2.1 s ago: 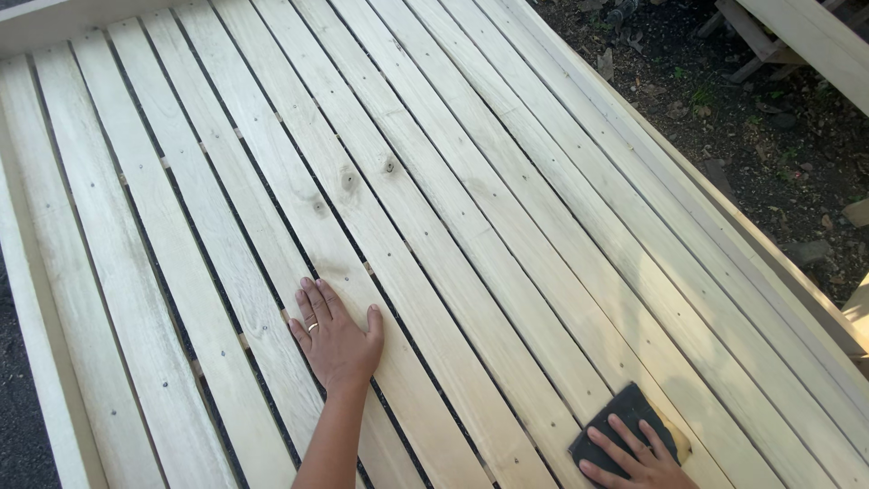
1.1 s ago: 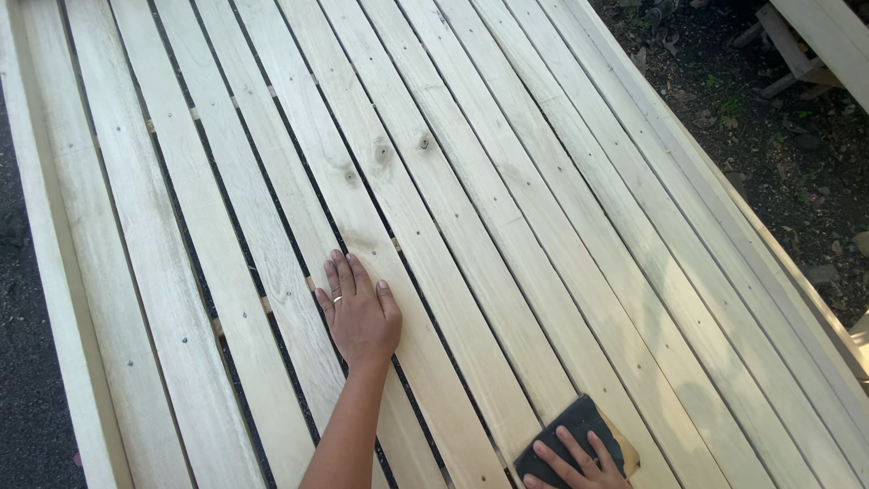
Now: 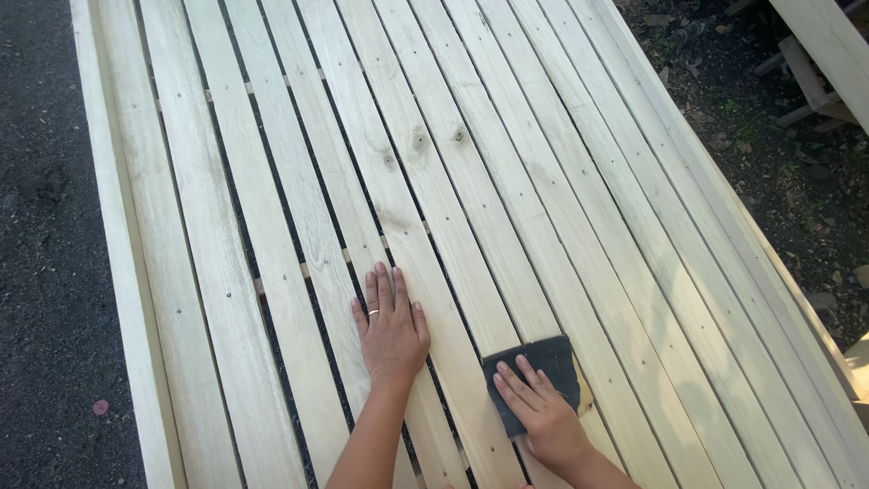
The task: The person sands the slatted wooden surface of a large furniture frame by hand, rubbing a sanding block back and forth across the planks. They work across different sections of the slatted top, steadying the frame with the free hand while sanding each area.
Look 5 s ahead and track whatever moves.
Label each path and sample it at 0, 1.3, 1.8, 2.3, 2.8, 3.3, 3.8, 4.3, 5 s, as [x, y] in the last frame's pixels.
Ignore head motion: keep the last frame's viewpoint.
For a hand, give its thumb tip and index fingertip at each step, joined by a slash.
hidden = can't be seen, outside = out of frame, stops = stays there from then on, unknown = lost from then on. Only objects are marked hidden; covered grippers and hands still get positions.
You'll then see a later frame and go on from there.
black folded sandpaper sheet: [534, 384] [498, 289] [435, 267] [453, 354] [461, 359] [486, 288] [578, 381] [479, 174] [507, 218]
left hand: [414, 305]/[392, 268] [474, 324]/[469, 261] [449, 295]/[458, 257] [454, 389]/[477, 352] [461, 397]/[485, 364] [497, 323]/[511, 287] [590, 424]/[605, 389] [511, 189]/[506, 155] [538, 243]/[529, 200]
right hand: [532, 416]/[497, 371] [560, 289]/[506, 280] [534, 310]/[543, 288] [549, 314]/[551, 295] [558, 312]/[559, 294] [562, 308]/[589, 282] [653, 349]/[677, 327] [658, 366]/[679, 338] [665, 365]/[680, 341]

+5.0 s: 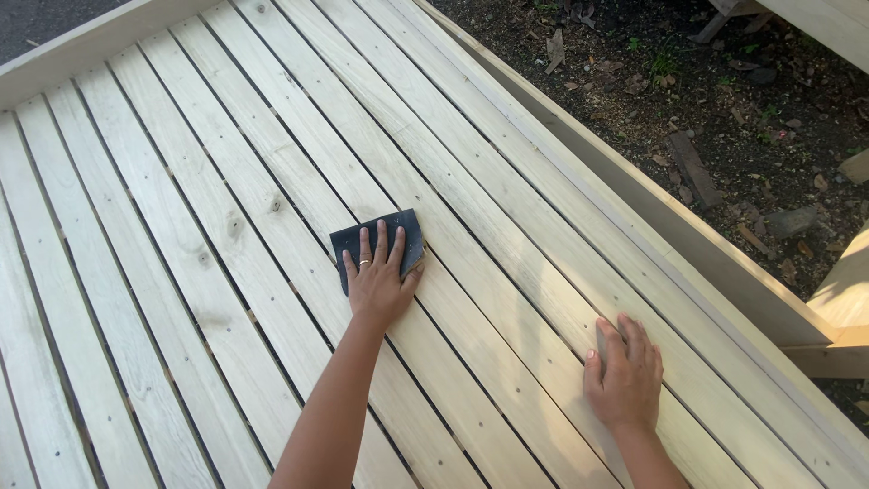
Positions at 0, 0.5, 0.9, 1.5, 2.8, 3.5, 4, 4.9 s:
black folded sandpaper sheet: [379, 250] [450, 323] [442, 334] [345, 290] [474, 381] [558, 396] [497, 343] [516, 296]
left hand: [420, 264]/[399, 224] [423, 287]/[436, 304] [494, 348]/[441, 307] [376, 313]/[365, 274] [501, 429]/[504, 379] [576, 452]/[586, 399] [519, 388]/[524, 341] [478, 291]/[485, 265]
right hand: [594, 353]/[603, 321] [595, 353]/[604, 321] [596, 354]/[606, 321] [527, 350]/[541, 319] [559, 345]/[561, 326] [641, 375]/[645, 343] [609, 359]/[624, 331] [531, 319]/[499, 276]

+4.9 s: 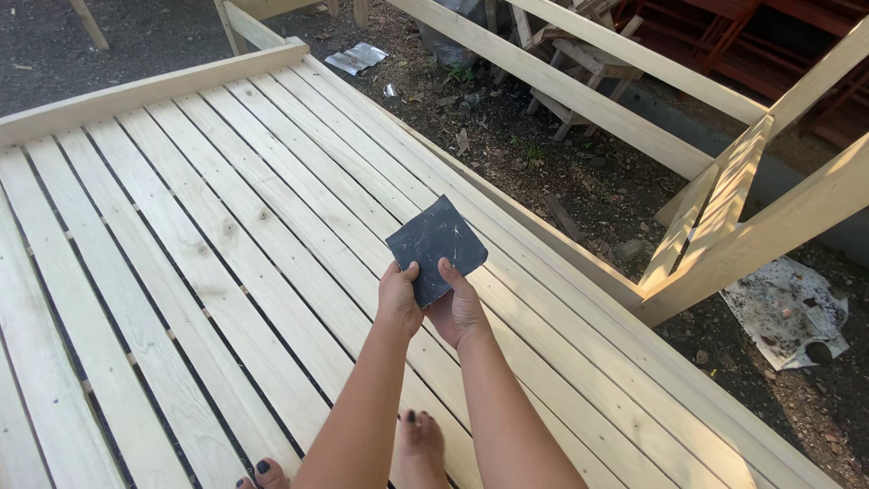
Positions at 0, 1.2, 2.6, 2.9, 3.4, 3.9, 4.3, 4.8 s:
black folded sandpaper sheet: [436, 249] [390, 191] [482, 299] [459, 259] [449, 297] [449, 297] [449, 297] [462, 305]
left hand: [414, 260]/[417, 248] [366, 249]/[346, 228] [359, 267]/[341, 246] [359, 269]/[341, 246] [357, 266]/[340, 244] [356, 264]/[339, 241] [352, 262]/[334, 241] [350, 263]/[331, 242]
right hand: [445, 260]/[427, 251] [373, 226]/[382, 199] [463, 348]/[473, 312] [441, 308]/[448, 277] [462, 231]/[453, 221] [494, 229]/[503, 215] [476, 270]/[509, 244] [452, 337]/[461, 298]

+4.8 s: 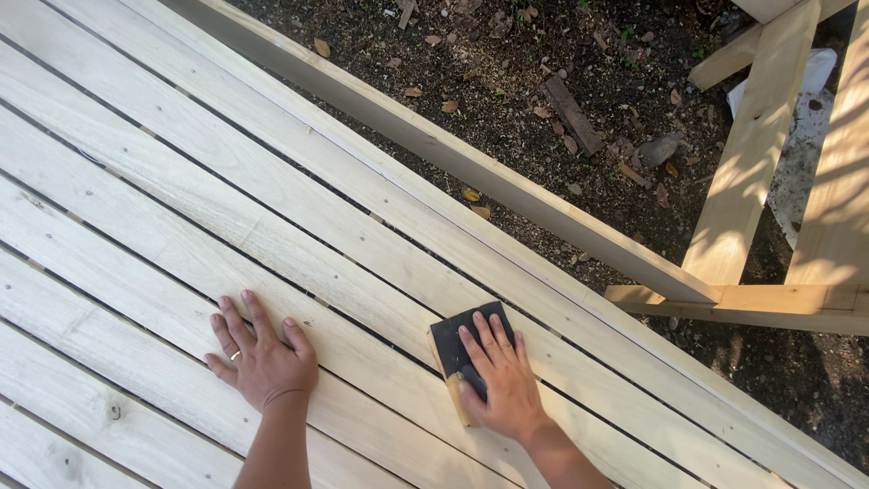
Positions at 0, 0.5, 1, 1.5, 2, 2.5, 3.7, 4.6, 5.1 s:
black folded sandpaper sheet: [474, 359] [511, 321] [566, 315] [354, 179] [625, 357] [321, 154] [390, 186] [396, 232] [254, 115]
left hand: [287, 321]/[243, 294] [281, 319]/[237, 292] [298, 300]/[242, 285] [329, 313]/[277, 287] [333, 315]/[280, 288] [336, 316]/[285, 289] [345, 303]/[297, 276] [347, 303]/[297, 276] [349, 309]/[299, 283]
right hand: [465, 387]/[466, 330] [549, 318]/[553, 293] [563, 308]/[607, 277] [359, 175]/[366, 122] [629, 351]/[655, 311] [335, 154]/[335, 103] [350, 208]/[344, 177] [382, 286]/[375, 247] [259, 171]/[260, 115]

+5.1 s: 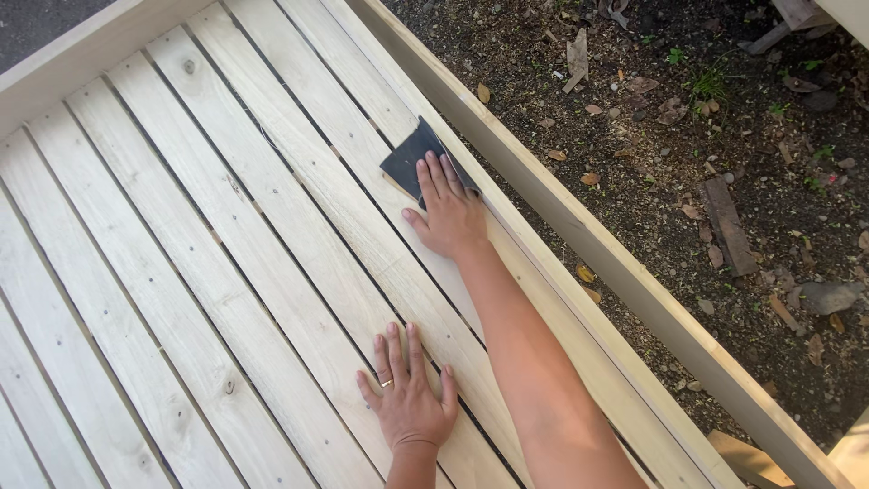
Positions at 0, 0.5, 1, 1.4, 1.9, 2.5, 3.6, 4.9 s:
black folded sandpaper sheet: [426, 167] [524, 305] [495, 243] [479, 240] [437, 237] [437, 237] [433, 211] [407, 185]
left hand: [443, 370]/[407, 328] [450, 378]/[413, 337] [421, 353]/[400, 315] [354, 293]/[327, 254] stops
right hand: [407, 211]/[425, 160] [501, 368]/[522, 308] [486, 295]/[488, 254] [504, 268]/[521, 236] [452, 196]/[445, 179] [532, 144]/[570, 107] [480, 291]/[457, 220] [428, 245]/[453, 178]

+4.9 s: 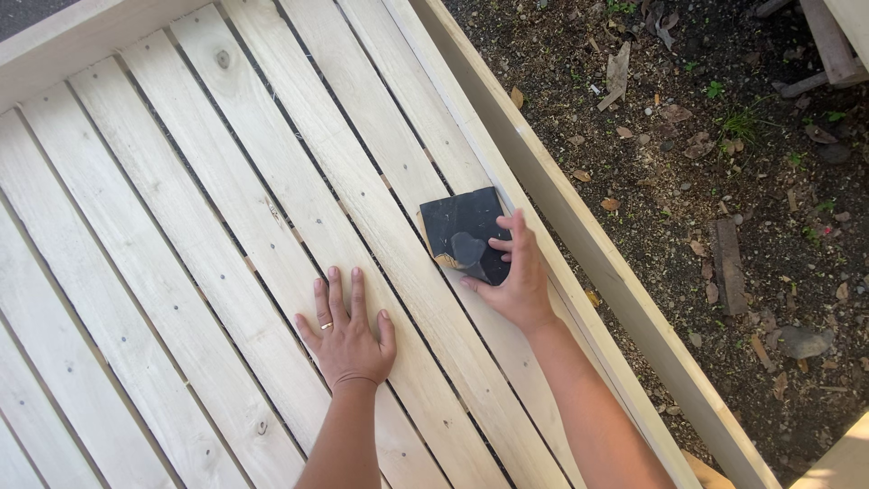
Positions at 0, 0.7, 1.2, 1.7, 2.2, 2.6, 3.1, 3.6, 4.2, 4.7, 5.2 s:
black folded sandpaper sheet: [466, 236] [501, 262] [498, 263] [460, 189] [584, 386] [470, 206] [592, 421] [424, 129] [738, 473] [488, 130] [589, 302]
right hand: [464, 280]/[500, 216] [499, 314]/[507, 258] [505, 325]/[505, 264] [451, 241]/[472, 185] [564, 423]/[589, 373] [457, 254]/[480, 202] [564, 457]/[593, 406] [410, 175]/[433, 123] outside/[712, 464] [449, 168]/[482, 119] [549, 342]/[575, 292]

